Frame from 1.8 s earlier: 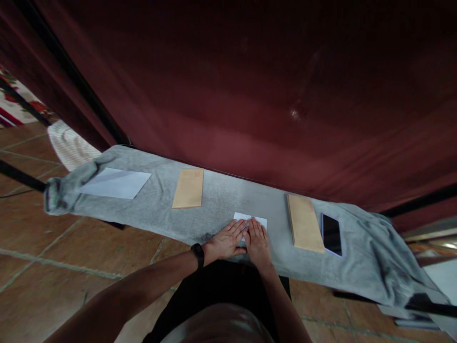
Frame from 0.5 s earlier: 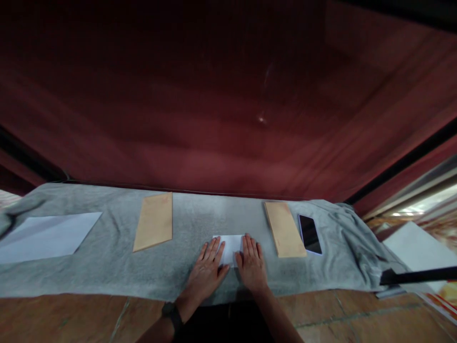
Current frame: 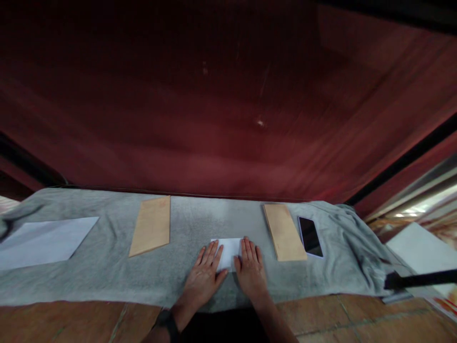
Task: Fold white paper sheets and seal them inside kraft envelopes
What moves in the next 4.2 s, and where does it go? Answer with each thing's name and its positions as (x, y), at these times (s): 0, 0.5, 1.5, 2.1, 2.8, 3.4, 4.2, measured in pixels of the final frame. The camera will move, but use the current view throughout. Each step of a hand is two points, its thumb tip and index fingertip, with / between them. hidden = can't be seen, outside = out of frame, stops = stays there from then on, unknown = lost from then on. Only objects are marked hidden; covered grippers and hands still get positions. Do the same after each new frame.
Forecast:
folded white paper sheet: (228, 254) (228, 254) (228, 254) (228, 254) (228, 254) (229, 256) (220, 242)
left hand: (225, 271)/(224, 248) (225, 270)/(223, 248) (227, 269)/(224, 248) (229, 263)/(233, 247) (223, 256)/(220, 240) (220, 250)/(220, 242) (210, 249)/(218, 249)
right hand: (237, 258)/(242, 241) (237, 257)/(242, 241) (237, 256)/(243, 241) (239, 257)/(242, 242) (236, 252)/(238, 237) (241, 245)/(240, 236) (243, 245)/(236, 246)

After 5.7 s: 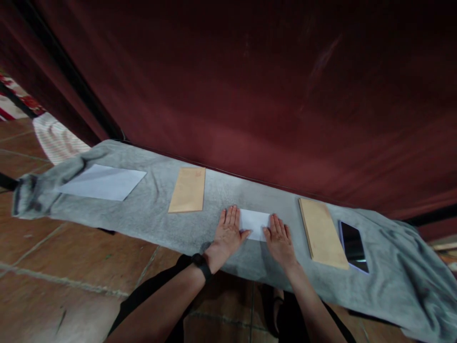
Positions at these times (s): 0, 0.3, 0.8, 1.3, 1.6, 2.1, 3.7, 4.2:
kraft envelope: (189, 190) (189, 190) (189, 190) (189, 190) (189, 190) (189, 190) (196, 188) (229, 198)
left hand: (249, 230)/(239, 211) (249, 231)/(248, 216) (245, 231)/(241, 214) (239, 228)/(237, 212) (245, 229)/(247, 215) (240, 227)/(243, 213) (191, 196)/(190, 191) (229, 212)/(224, 212)
right hand: (267, 230)/(271, 217) (256, 229)/(256, 213) (253, 230)/(256, 216) (263, 231)/(268, 218) (265, 232)/(270, 217) (249, 228)/(249, 214) (247, 222)/(246, 212) (243, 212)/(238, 208)

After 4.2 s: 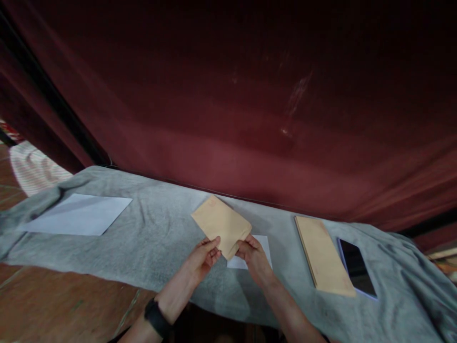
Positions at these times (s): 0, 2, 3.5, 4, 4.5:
folded white paper sheet: (251, 252) (251, 252) (251, 252) (248, 253) (264, 228)
kraft envelope: (222, 225) (235, 245) (199, 243) (192, 244) (195, 242)
left hand: (223, 240)/(218, 240) (238, 260)/(248, 231) (203, 260)/(212, 222) (191, 264)/(203, 226) (196, 262)/(207, 224)
right hand: (237, 241)/(232, 236) (271, 247)/(262, 246) (262, 259)/(270, 253) (264, 255)/(265, 252) (279, 235)/(278, 238)

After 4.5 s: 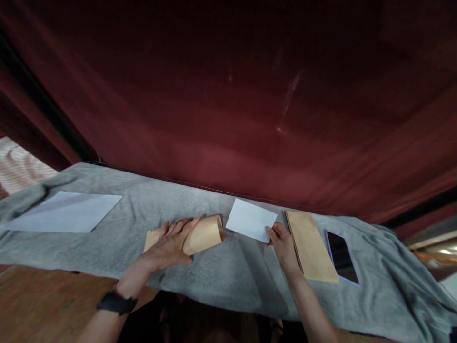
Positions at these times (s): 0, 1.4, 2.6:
folded white paper sheet: (251, 220) (253, 238) hidden
kraft envelope: (186, 237) (214, 239) (226, 240)
left hand: (187, 257)/(198, 219) (218, 256)/(230, 222) (212, 220)/(211, 207)
right hand: (267, 228)/(267, 231) (248, 245)/(246, 252) (247, 244)/(249, 244)

